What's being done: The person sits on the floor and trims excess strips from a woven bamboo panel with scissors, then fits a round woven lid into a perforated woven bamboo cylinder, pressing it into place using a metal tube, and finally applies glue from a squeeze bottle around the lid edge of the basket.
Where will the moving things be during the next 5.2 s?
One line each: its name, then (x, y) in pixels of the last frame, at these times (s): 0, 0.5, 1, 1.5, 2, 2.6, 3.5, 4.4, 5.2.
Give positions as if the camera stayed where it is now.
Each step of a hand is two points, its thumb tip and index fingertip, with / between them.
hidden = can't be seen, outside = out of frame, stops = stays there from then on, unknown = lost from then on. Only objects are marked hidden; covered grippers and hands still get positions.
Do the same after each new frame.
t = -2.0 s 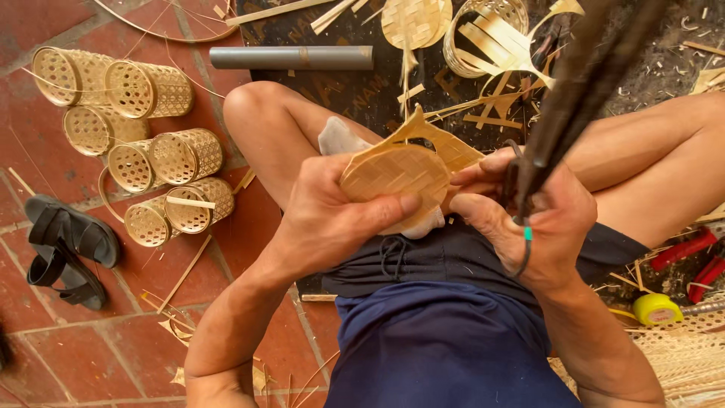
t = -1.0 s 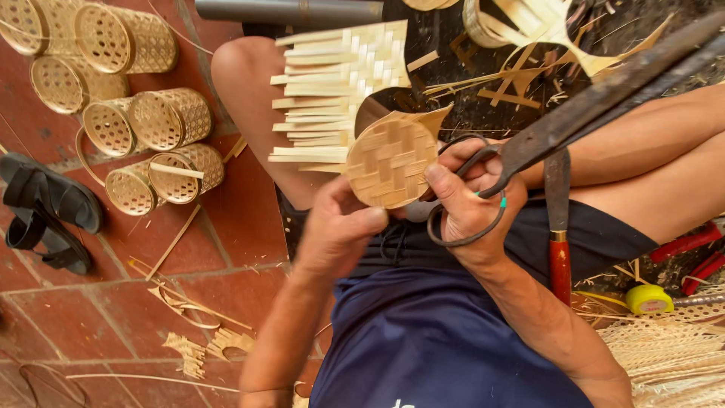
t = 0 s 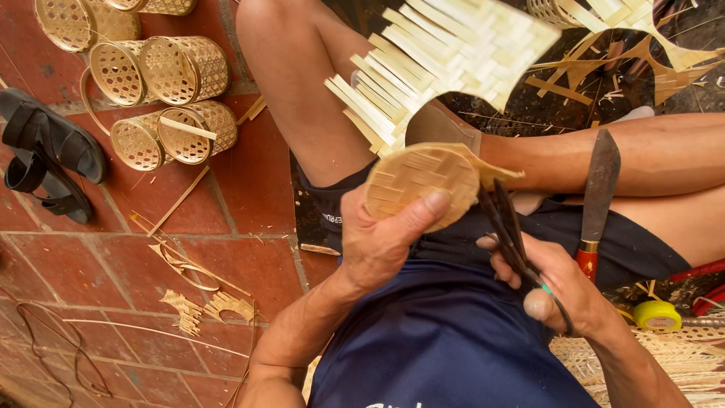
large black iron scissors: (512, 240) (514, 236) (521, 242) (528, 259) (541, 260) (700, 248) outside stops
round woven bamboo disc: (424, 186) (446, 211) (447, 225) (447, 239) (452, 246) (474, 198) (341, 174) (350, 174) (367, 154)
round woven bamboo template disc: (421, 188) (444, 213) (444, 228) (445, 241) (450, 248) (472, 200) (339, 175) (349, 177) (366, 165)
fringed woven bamboo panel: (442, 62) (457, 89) (467, 100) (459, 106) (459, 106) (459, 106) (459, 106) (459, 60) hidden
pale woven bamboo offcut: (629, 17) (629, 17) (629, 17) (629, 17) (629, 17) (629, 17) (691, 19) hidden hidden
left hand: (436, 199)/(441, 170) (457, 223)/(467, 198) (458, 242)/(476, 217) (456, 259)/(472, 236) (462, 268)/(475, 248) (482, 228)/(494, 202) (347, 172)/(350, 150) (347, 176)/(368, 157) (367, 158)/(370, 134)
right hand: (540, 304)/(486, 243) (529, 292)/(483, 241) (529, 305)/(492, 243) (539, 311)/(499, 253) (551, 312)/(526, 252) (619, 265)/(675, 253) (684, 88)/outside (505, 128)/(491, 99) outside

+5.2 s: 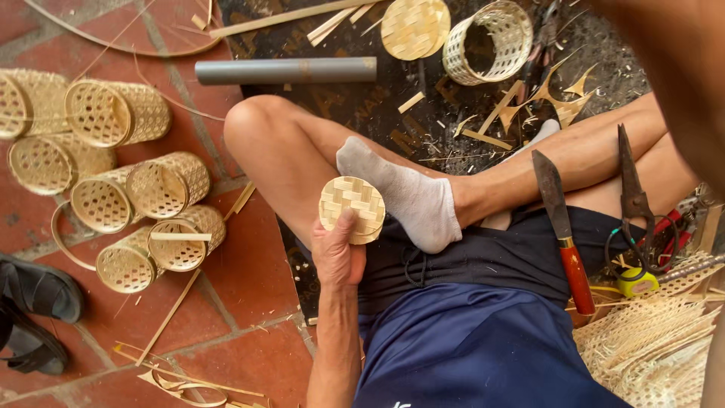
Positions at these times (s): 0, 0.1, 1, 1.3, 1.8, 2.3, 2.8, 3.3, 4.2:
round woven bamboo disc: (351, 207) (359, 198) (377, 150) (377, 148) (420, 138) (595, 59) (724, 55) outside (481, 113)
round woven bamboo template disc: (352, 216) (361, 208) (374, 152) (372, 150) (405, 155) (415, 111) (409, 120) (397, 88) (423, 48)
curved tan bamboo scraps: (552, 100) (552, 100) (506, 133) hidden hidden hidden hidden hidden hidden
left hand: (353, 210)/(348, 190) (359, 203)/(353, 182) (374, 150)/(374, 132) (375, 149)/(373, 130) (415, 147)/(409, 134) (395, 117)/(389, 101) (382, 124)/(375, 104) (368, 95)/(356, 69) (452, 95)/(445, 76)

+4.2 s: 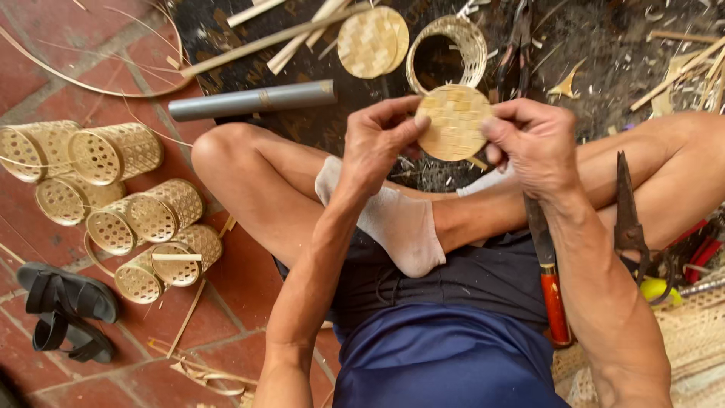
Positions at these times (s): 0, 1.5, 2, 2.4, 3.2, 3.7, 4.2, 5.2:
round woven bamboo disc: (454, 122) (450, 105) (440, 108) (442, 107) (443, 107) (442, 104) (443, 107) (444, 116)
perforated woven bamboo cylinder: (446, 54) (424, 105) (439, 109) (442, 109) (443, 110) stops
left hand: (419, 108)/(415, 85) (404, 113)/(395, 87) (405, 120)/(402, 91) (427, 129)/(403, 91) (434, 120)/(412, 102) (436, 111)/(411, 100) (420, 116)/(405, 86) (420, 104)/(406, 92)
right hand: (491, 118)/(489, 114) (482, 96)/(486, 90) (466, 104)/(472, 97) (462, 102)/(478, 85) (440, 99)/(460, 84) (449, 97)/(469, 87) (464, 103)/(476, 84) (467, 95)/(468, 93)

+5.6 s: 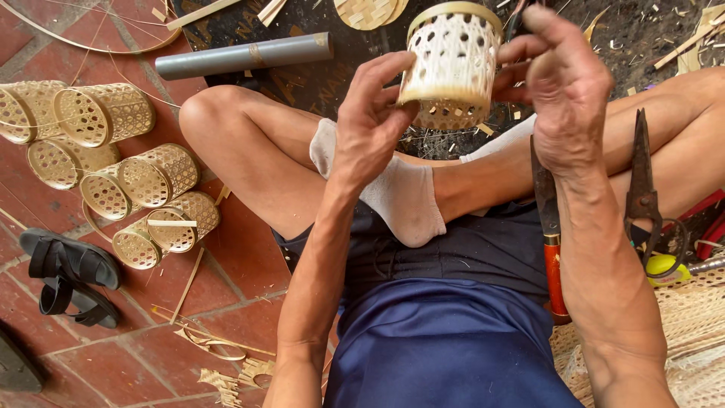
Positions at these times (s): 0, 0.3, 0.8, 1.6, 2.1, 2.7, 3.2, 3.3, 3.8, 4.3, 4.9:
round woven bamboo disc: (455, 64) (459, 54) (450, 56) (454, 69) (453, 80) hidden hidden hidden (475, 112) (484, 87) (533, 120)
perforated woven bamboo cylinder: (451, 66) (467, 50) (454, 58) (459, 68) (457, 85) (465, 87) (474, 124) (474, 128) (475, 110) (489, 84) (533, 120)
left hand: (416, 108)/(412, 59) (404, 120)/(410, 72) (410, 104)/(417, 66) (413, 108)/(421, 84) (419, 125)/(425, 100) (427, 137)/(429, 113) (425, 160)/(432, 135) (426, 165)/(433, 140) (440, 148)/(450, 122) (448, 128)/(455, 110) (447, 154)/(442, 111)
right hand: (540, 74)/(521, 27) (484, 104)/(503, 65) (437, 140)/(446, 55) (452, 159)/(456, 104) (444, 166)/(461, 90) (453, 130)/(448, 80) (530, 149)/(522, 134) (512, 156)/(509, 138) (484, 155)/(474, 134) (494, 144)/(499, 137) (542, 94)/(511, 75)

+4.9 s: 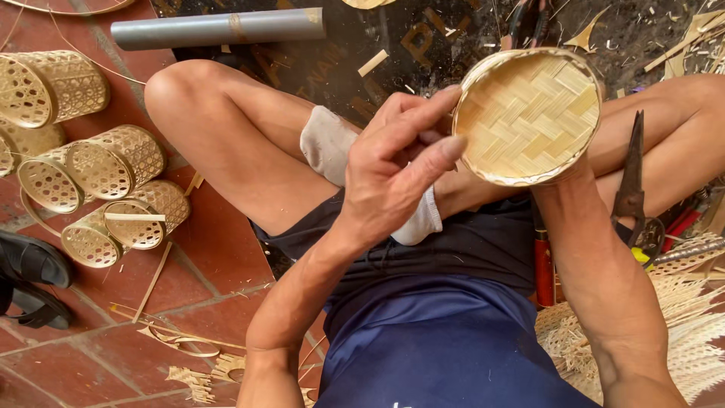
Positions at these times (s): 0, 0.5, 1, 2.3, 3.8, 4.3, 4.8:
round woven bamboo disc: (528, 117) (446, 70) (444, 72) (481, 73) (449, 41) stops
perforated woven bamboo cylinder: (528, 117) (446, 70) (446, 72) (474, 70) (448, 40) stops
grey tube: (217, 28) (217, 28) (217, 28) (217, 28) (223, 31) (235, 34) outside
left hand: (451, 151)/(448, 106) (417, 82)/(410, 44) (414, 84)/(408, 40) (432, 71)/(417, 35) (268, 21)/(272, 20) (293, 34)/(298, 31) outside
right hand: (539, 91)/(509, 69) (486, 51)/(476, 43) (462, 67)/(470, 53) (513, 58)/(510, 42) (615, 39)/outside outside unknown

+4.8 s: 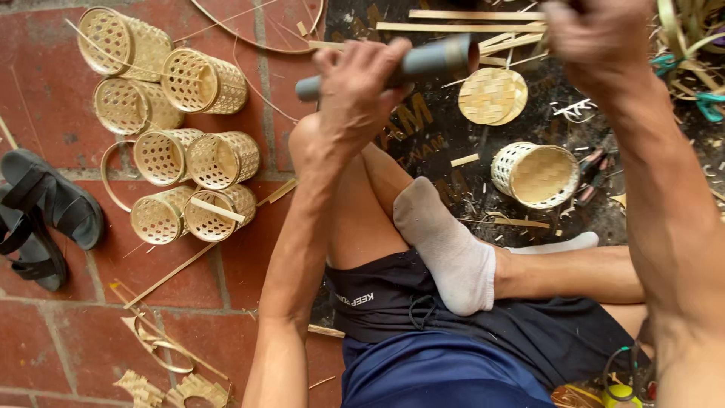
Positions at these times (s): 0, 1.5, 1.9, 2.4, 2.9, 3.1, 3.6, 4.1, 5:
grey tube: (387, 69) (504, 348) (542, 331) (493, 316) (534, 373) (516, 364) (485, 318) (356, 126) (371, 132)
thin curled bamboo strip: hidden (520, 299) (521, 327) (511, 301) (506, 366) (489, 354) (466, 323) (596, 295) (545, 227)
left hand: (409, 85)/(408, 50) (510, 344)/(504, 322) (500, 312)/(519, 310) (504, 319)/(519, 279) (488, 350)/(488, 364) (474, 337)/(476, 356) (472, 336)/(469, 298) (370, 137)/(373, 111) (499, 259)/(516, 253)

